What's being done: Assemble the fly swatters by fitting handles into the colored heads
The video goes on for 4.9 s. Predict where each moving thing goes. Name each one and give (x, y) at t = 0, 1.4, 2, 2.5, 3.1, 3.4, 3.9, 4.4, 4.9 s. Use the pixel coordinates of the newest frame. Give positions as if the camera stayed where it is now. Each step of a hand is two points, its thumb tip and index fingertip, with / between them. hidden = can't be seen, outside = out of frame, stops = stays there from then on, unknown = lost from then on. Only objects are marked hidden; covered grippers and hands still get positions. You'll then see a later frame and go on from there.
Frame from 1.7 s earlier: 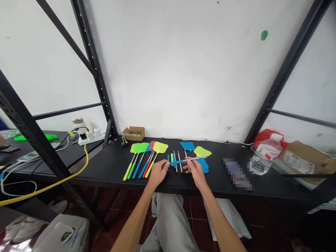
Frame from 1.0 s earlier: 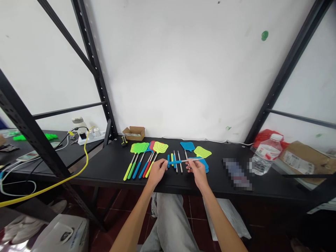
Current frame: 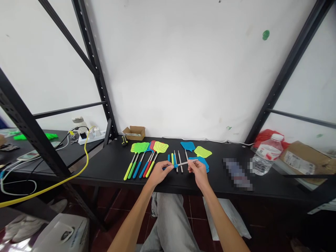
blue swatter head: (202, 164) (200, 161) (208, 159) (217, 159) (210, 165) (212, 165) (211, 155) (206, 155) (205, 156)
right hand: (189, 160)/(188, 165) (198, 163)/(205, 159) (210, 159)/(210, 165) (216, 159)/(216, 160) (216, 161)/(217, 158) (217, 162)/(216, 162) (211, 160)/(213, 161) (207, 160)/(209, 161) (207, 161)/(208, 162)

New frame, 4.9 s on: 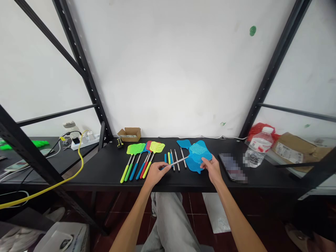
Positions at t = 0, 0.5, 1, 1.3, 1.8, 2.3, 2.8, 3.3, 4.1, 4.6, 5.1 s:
blue handle grip: (164, 167) (164, 166) (163, 167) (163, 167) (155, 160) (154, 163) hidden hidden hidden hidden hidden
metal rod: (180, 160) (180, 160) (179, 160) (178, 161) (160, 149) (158, 155) stops
blue swatter head: (200, 153) (200, 153) (197, 153) (195, 153) (166, 136) (162, 144) stops
metal rod: (184, 158) (184, 158) (184, 158) (184, 158) (184, 158) (184, 158) (184, 158) (184, 158) (185, 157) (187, 146) (213, 151)
left hand: (170, 165)/(171, 170) (170, 165)/(170, 171) (170, 165)/(169, 171) (170, 165)/(169, 170) (156, 163)/(158, 155) (158, 166)/(160, 163) (166, 166)/(167, 166) (162, 168)/(165, 163) (163, 169)/(166, 165) (163, 169)/(165, 165) (162, 167)/(164, 160)
right hand: (202, 158)/(203, 159) (202, 157)/(203, 159) (200, 158)/(201, 157) (198, 159)/(199, 158) (200, 157)/(199, 152) (201, 157)/(199, 153) (200, 159)/(201, 156) (193, 162)/(196, 155) (183, 163)/(188, 166) (198, 153)/(194, 157) (199, 151)/(198, 152)

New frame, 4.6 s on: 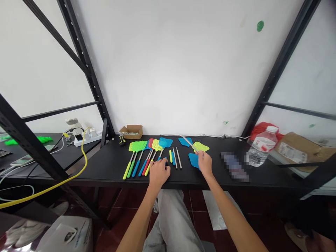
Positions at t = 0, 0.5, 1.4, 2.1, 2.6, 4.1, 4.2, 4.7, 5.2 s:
metal rod: (190, 144) (216, 150) (195, 159) (193, 157) (193, 156) (191, 156) (190, 156) (188, 156) (187, 157)
right hand: (201, 152)/(196, 155) (202, 150)/(200, 151) (193, 158)/(190, 158) (194, 155)/(191, 156) (197, 155)/(193, 155) (196, 155)/(192, 154) (197, 154)/(193, 153) (199, 154)/(195, 154) (196, 154)/(193, 157)

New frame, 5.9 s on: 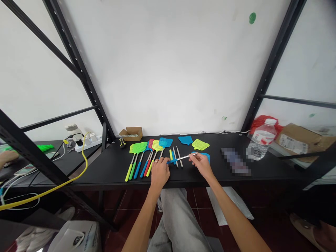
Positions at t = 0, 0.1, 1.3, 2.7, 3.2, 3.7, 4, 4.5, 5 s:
blue swatter head: (200, 160) (200, 160) (200, 160) (200, 165) (207, 161) (208, 161) (208, 161) (206, 162) (205, 164)
left hand: (167, 164)/(170, 162) (166, 164)/(170, 162) (166, 165)/(170, 162) (166, 164)/(170, 161) (165, 164)/(170, 161) (165, 164)/(170, 161) (164, 165)/(169, 161) (160, 167)/(167, 159) (157, 168)/(165, 158)
right hand: (191, 155)/(189, 158) (190, 155)/(189, 159) (196, 165)/(200, 151) (197, 159)/(199, 159) (210, 155)/(207, 153) (213, 156)/(208, 153) (212, 156)/(208, 152) (212, 156)/(206, 153) (210, 157)/(203, 154)

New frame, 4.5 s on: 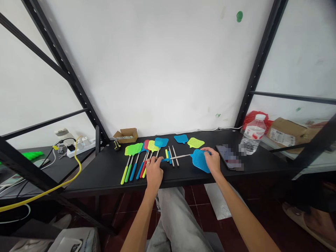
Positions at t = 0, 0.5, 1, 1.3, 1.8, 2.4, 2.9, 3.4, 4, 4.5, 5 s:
blue handle grip: (165, 160) (165, 160) (165, 161) (165, 161) (166, 162) (165, 166) (155, 164) (158, 162) hidden hidden hidden
metal rod: (181, 156) (180, 158) (179, 160) (179, 161) (179, 162) (179, 166) (158, 151) stops
blue swatter head: (201, 160) (199, 162) (199, 162) (198, 163) (199, 163) (200, 164) (163, 139) (165, 142) stops
metal rod: (175, 155) (175, 155) (175, 155) (175, 155) (175, 155) (175, 155) (175, 155) (175, 155) (175, 155) (177, 155) (185, 148)
blue handle grip: (170, 157) (170, 157) (170, 157) (170, 157) (170, 157) (170, 157) (170, 157) (170, 157) (170, 157) (171, 154) (177, 157)
left hand: (155, 167)/(163, 159) (153, 168)/(161, 159) (153, 168)/(161, 159) (153, 168)/(161, 159) (156, 167)/(164, 160) (168, 166)/(168, 164) (150, 164)/(153, 158) (162, 164)/(161, 158) (171, 158)/(169, 155) (170, 158)/(170, 155) (167, 159)/(170, 151)
right hand: (207, 153)/(201, 151) (205, 154)/(198, 152) (203, 155)/(196, 153) (203, 155)/(196, 153) (203, 156)/(195, 154) (204, 153)/(199, 150) (205, 153)/(199, 150) (204, 153)/(199, 151) (199, 153)/(194, 153) (177, 156)/(183, 158) (185, 150)/(186, 156)

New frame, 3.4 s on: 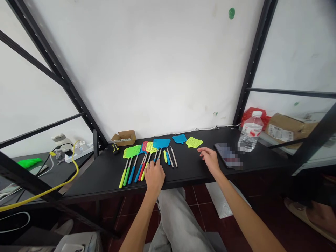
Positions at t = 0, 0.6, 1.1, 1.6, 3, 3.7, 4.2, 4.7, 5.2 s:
yellow handle grip: (165, 157) (165, 157) (166, 155) (170, 154) (178, 158) (174, 156) stops
metal rod: (174, 157) (174, 157) (175, 156) (183, 149) (192, 149) (184, 149) stops
blue handle grip: (168, 158) (168, 158) (169, 155) (175, 158) (179, 158) stops
left hand: (160, 166)/(159, 160) (170, 159)/(168, 156) (169, 159)/(168, 156) (165, 160)/(168, 152) (175, 161)/(178, 157) (172, 159)/(174, 156) stops
right hand: (203, 152)/(197, 151) (197, 153)/(193, 153) (176, 157)/(182, 159) (183, 150)/(184, 156) (184, 152)/(182, 154) (192, 145)/(188, 146) (188, 144)/(198, 136) (188, 147)/(199, 136) (187, 147)/(199, 142)

